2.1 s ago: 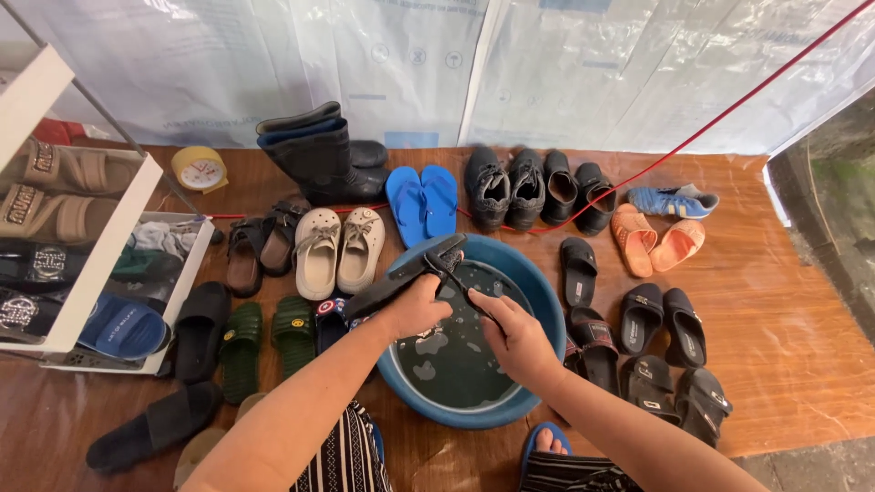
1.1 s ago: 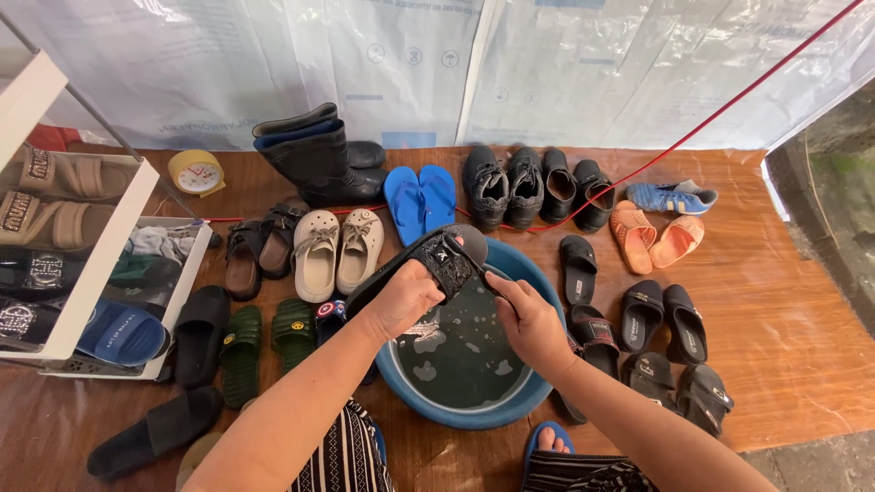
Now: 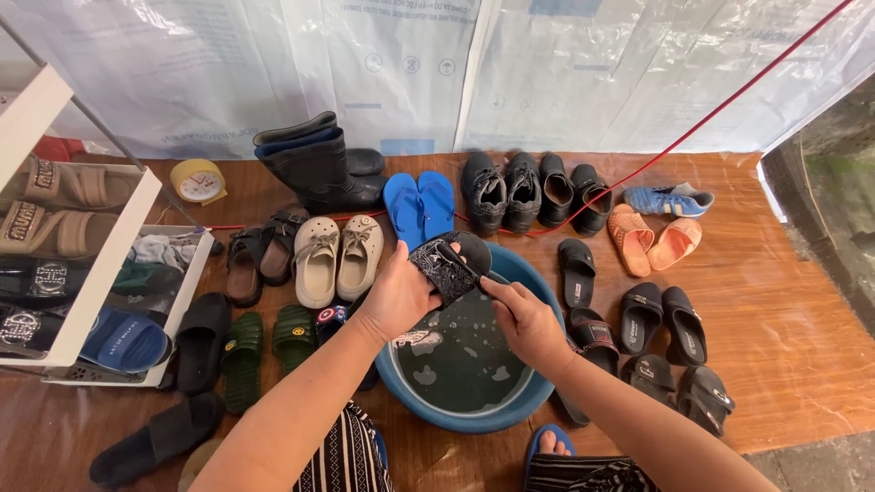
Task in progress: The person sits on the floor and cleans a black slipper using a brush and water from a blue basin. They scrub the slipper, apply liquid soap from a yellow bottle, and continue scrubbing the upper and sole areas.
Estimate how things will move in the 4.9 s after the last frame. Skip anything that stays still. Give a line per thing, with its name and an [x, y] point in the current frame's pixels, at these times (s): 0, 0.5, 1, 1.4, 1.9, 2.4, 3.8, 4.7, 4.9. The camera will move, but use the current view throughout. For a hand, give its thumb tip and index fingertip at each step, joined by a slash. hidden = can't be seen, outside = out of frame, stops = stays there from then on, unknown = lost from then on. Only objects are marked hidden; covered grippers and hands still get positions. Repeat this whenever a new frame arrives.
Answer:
black slipper with patterned strap: [435, 275] [423, 262] [422, 264] [446, 276] [455, 278] [437, 275] [433, 256] [418, 262] [438, 274]
thin black brush: [473, 273] [457, 295] [474, 275] [472, 254] [509, 265] [477, 272] [517, 250] [490, 279] [482, 255]
left hand: [404, 236]/[457, 243] [378, 226]/[438, 233] [370, 223]/[427, 230] [405, 231]/[460, 244] [431, 248]/[462, 261] [383, 226]/[434, 242] [403, 236]/[429, 238] [445, 296]/[436, 273] [460, 310]/[453, 289]
right hand: [497, 307]/[485, 284] [495, 322]/[477, 300] [496, 305]/[484, 283] [482, 295]/[478, 283] [494, 282]/[502, 264] [504, 306]/[485, 279] [530, 282]/[524, 258] [525, 298]/[507, 282] [516, 281]/[500, 261]

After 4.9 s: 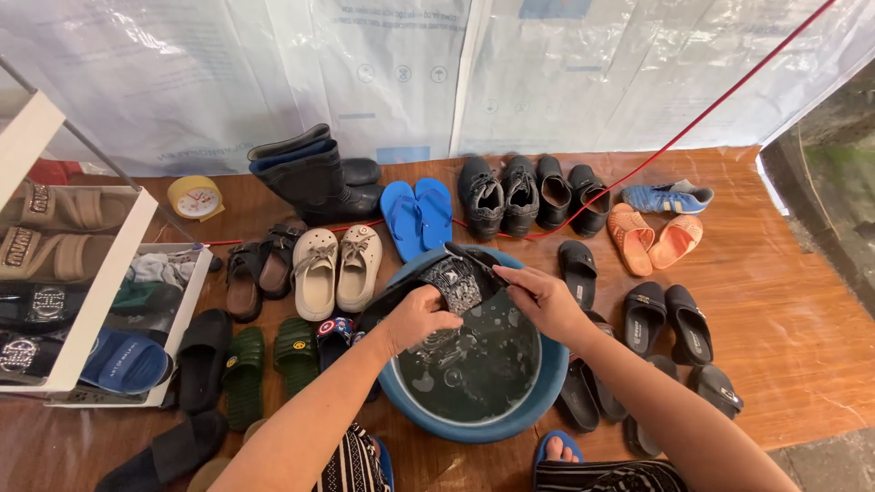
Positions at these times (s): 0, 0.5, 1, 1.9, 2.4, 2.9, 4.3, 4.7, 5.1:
black slipper with patterned strap: [437, 283] [436, 285] [419, 281] [409, 284] [418, 283] [426, 278] [427, 277] [424, 278] [431, 271]
thin black brush: [480, 264] [483, 271] [473, 303] [491, 285] [491, 282] [478, 290] [484, 287] [460, 302] [480, 293]
left hand: [461, 319]/[454, 297] [466, 326]/[460, 301] [469, 328]/[453, 306] [464, 327]/[444, 312] [473, 329]/[451, 300] [474, 321]/[450, 283] [370, 249]/[429, 248] [356, 250]/[412, 252] [385, 261]/[431, 258]
right hand: [515, 289]/[498, 268] [517, 292]/[499, 273] [510, 312]/[489, 295] [519, 303]/[497, 286] [520, 299]/[501, 283] [512, 304]/[494, 285] [502, 307]/[492, 289] [485, 324]/[480, 314] [497, 316]/[492, 304]

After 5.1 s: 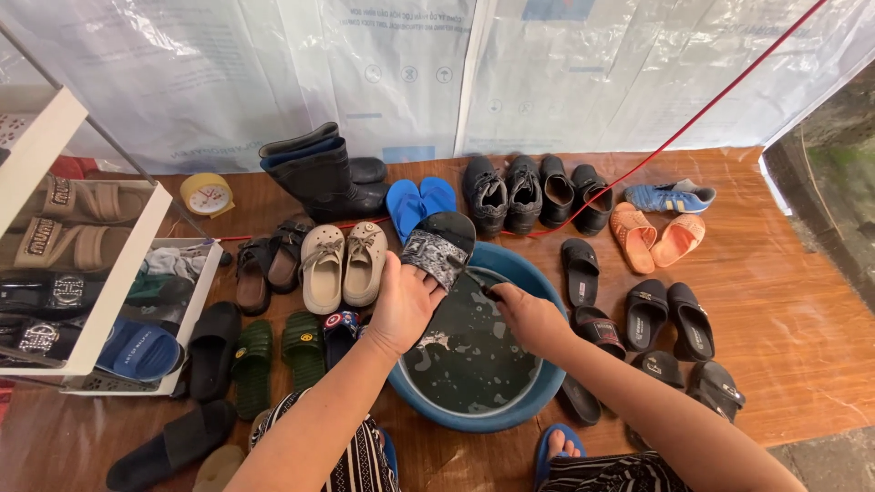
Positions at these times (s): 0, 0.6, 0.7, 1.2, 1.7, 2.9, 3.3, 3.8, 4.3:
black slipper with patterned strap: [433, 262] [411, 283] [409, 287] [413, 286] [411, 286] [410, 286] [405, 279] [404, 277] [418, 277]
thin black brush: [481, 286] [463, 294] [457, 283] [478, 258] [488, 251] [486, 263] [474, 280] [478, 268] [459, 278]
left hand: [388, 252]/[434, 250] [469, 313]/[450, 277] [469, 315]/[448, 281] [473, 321]/[454, 298] [469, 323]/[450, 295] [465, 319]/[445, 293] [460, 311]/[440, 287] [457, 310]/[438, 285] [469, 316]/[444, 316]
right hand: [498, 307]/[493, 296] [489, 313]/[474, 294] [493, 310]/[474, 287] [508, 296]/[486, 264] [512, 292]/[493, 260] [512, 297]/[492, 269] [511, 308]/[486, 282] [520, 297]/[493, 271] [498, 306]/[473, 282]

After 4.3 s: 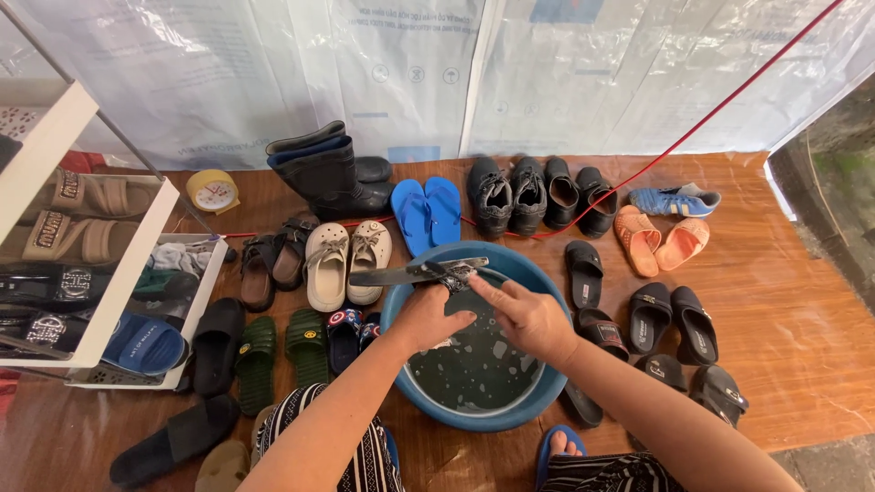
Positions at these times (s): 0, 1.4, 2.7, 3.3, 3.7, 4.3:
black slipper with patterned strap: [421, 273] [459, 315] [465, 319] [466, 293] [453, 273] [436, 282]
thin black brush: [462, 275] [483, 282] [497, 276] [488, 272] [486, 272] [503, 241]
left hand: [472, 313]/[447, 313] [487, 367]/[451, 365] [465, 352]/[448, 348] [468, 334]/[476, 314] [480, 303]/[476, 285] [479, 317]/[473, 270]
right hand: [501, 304]/[477, 279] [527, 294]/[493, 279] [537, 297]/[504, 278] [532, 295]/[499, 273] [529, 296]/[493, 274] [532, 282]/[511, 249]

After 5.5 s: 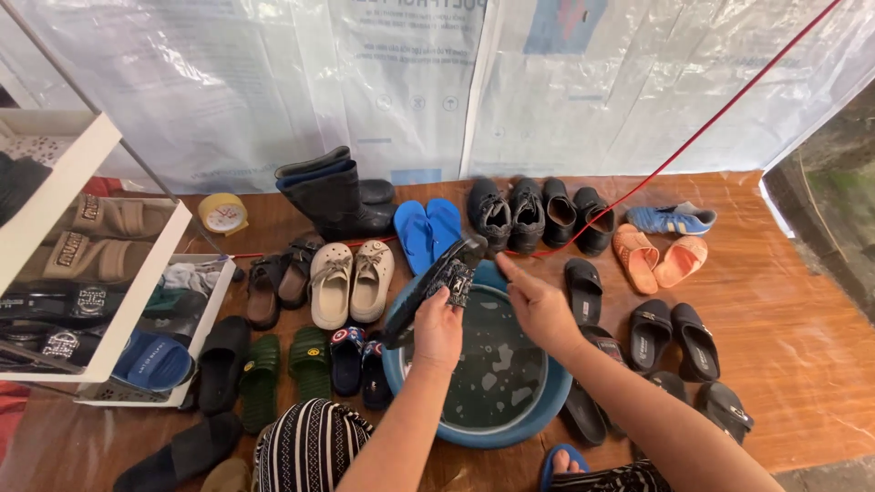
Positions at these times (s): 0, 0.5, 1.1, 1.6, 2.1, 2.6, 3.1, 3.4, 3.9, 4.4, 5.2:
black slipper with patterned strap: [437, 284] [446, 291] [453, 301] [459, 306] [450, 314] [455, 324] [439, 328] [443, 327] [462, 333] [462, 326] [474, 335]
thin black brush: [495, 254] [478, 278] [490, 288] [497, 285] [507, 293] [505, 293] [538, 358] [523, 384] [518, 296] [522, 315] [519, 297]
left hand: [448, 284]/[448, 284] [426, 297]/[442, 282] [422, 310]/[445, 294] [439, 304]/[445, 298] [437, 305]/[435, 302] [451, 315]/[447, 312] [440, 319]/[431, 317] [427, 307]/[434, 305] [454, 301]/[434, 324] [448, 306]/[457, 309] [461, 313]/[475, 313]
right hand: [515, 288]/[502, 256] [509, 316]/[494, 282] [513, 327]/[500, 295] [535, 307]/[507, 282] [542, 302]/[519, 284] [533, 306]/[508, 295] [554, 354]/[557, 357] [537, 381]/[532, 384] [557, 309]/[530, 298] [561, 318]/[538, 308] [560, 302]/[535, 296]

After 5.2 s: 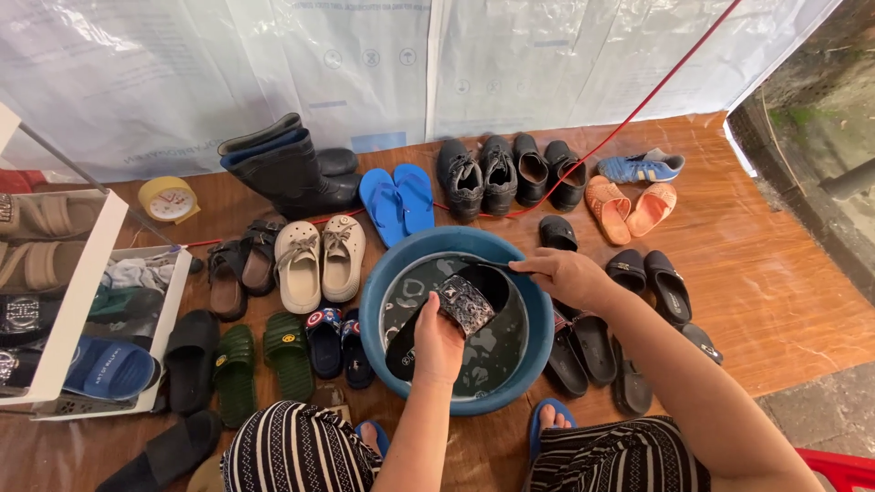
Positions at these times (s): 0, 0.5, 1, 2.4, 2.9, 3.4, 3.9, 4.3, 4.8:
black slipper with patterned strap: [454, 310] [449, 296] [448, 296] [426, 306] [441, 302] [449, 298] [440, 292] [444, 299] [434, 299]
thin black brush: [498, 265] [477, 281] [467, 313] [481, 289] [472, 293] [475, 287] [477, 294] [485, 279] [471, 307]
left hand: [438, 289]/[453, 287] [400, 295]/[439, 267] [404, 296]/[445, 268] [478, 311]/[460, 284] [482, 308]/[465, 264] [403, 301]/[456, 272] [374, 303]/[433, 267] [367, 303]/[432, 269] [365, 302]/[412, 275]
right hand: [540, 267]/[513, 263] [522, 300]/[484, 276] [520, 322]/[480, 303] [532, 310]/[488, 292] [525, 312]/[485, 291] [522, 314]/[485, 290] [527, 309]/[487, 285] [528, 302]/[492, 279] [511, 316]/[481, 295]

